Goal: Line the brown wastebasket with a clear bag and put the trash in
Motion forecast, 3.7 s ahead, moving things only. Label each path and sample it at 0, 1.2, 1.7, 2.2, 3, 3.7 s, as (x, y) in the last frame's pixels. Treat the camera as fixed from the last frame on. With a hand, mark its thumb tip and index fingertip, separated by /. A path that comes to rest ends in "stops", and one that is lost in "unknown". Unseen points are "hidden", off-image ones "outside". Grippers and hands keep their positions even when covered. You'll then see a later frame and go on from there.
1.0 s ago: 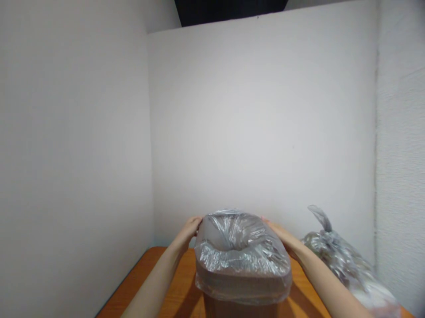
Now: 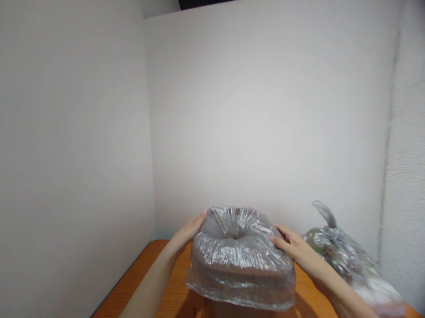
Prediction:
brown wastebasket: (242, 284) hidden (250, 288) (247, 279) (236, 267) (236, 268)
clear plastic liner bag: (240, 254) hidden (262, 281) (248, 273) (237, 263) (238, 265)

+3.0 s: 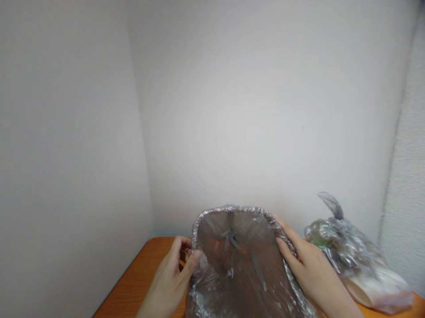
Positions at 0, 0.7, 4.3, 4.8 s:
brown wastebasket: (243, 272) (243, 272) (249, 278) (250, 282)
clear plastic liner bag: (243, 267) (245, 268) (248, 276) (250, 278)
left hand: (198, 248)/(196, 252) (201, 254)/(208, 257) (207, 252)/(213, 263) (208, 255)/(216, 260)

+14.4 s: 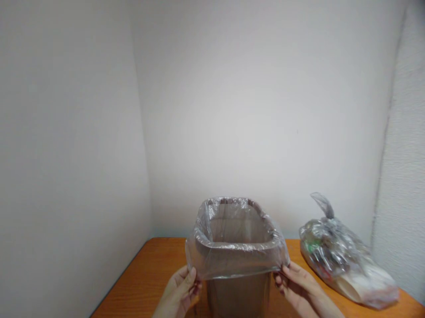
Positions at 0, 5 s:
clear plastic liner bag: (236, 240) (221, 241)
right hand: (285, 268)/(279, 261) (328, 241)/(330, 225)

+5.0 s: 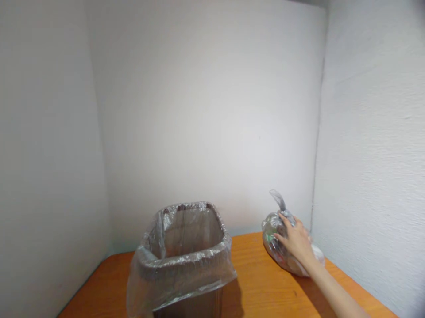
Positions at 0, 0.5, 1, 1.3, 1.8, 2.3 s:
clear plastic liner bag: (183, 254) (183, 254) (183, 254) (188, 243) (190, 221) (191, 225)
tied bag of trash: (290, 245) (262, 256) (244, 261) stops
right hand: (281, 231)/(282, 218) (254, 231)/(251, 232) (236, 269)/(237, 255) (236, 263)/(233, 260) (218, 192)/(220, 195) (212, 205)/(213, 209)

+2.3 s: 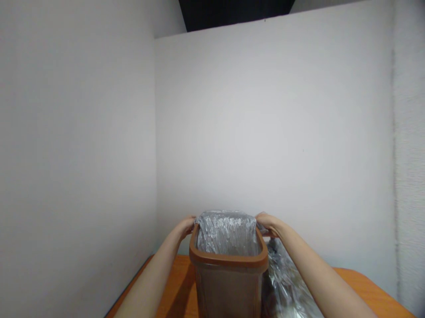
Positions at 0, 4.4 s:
clear plastic liner bag: (227, 234) (158, 317)
right hand: (247, 217)/(248, 222) (316, 250)/(311, 241)

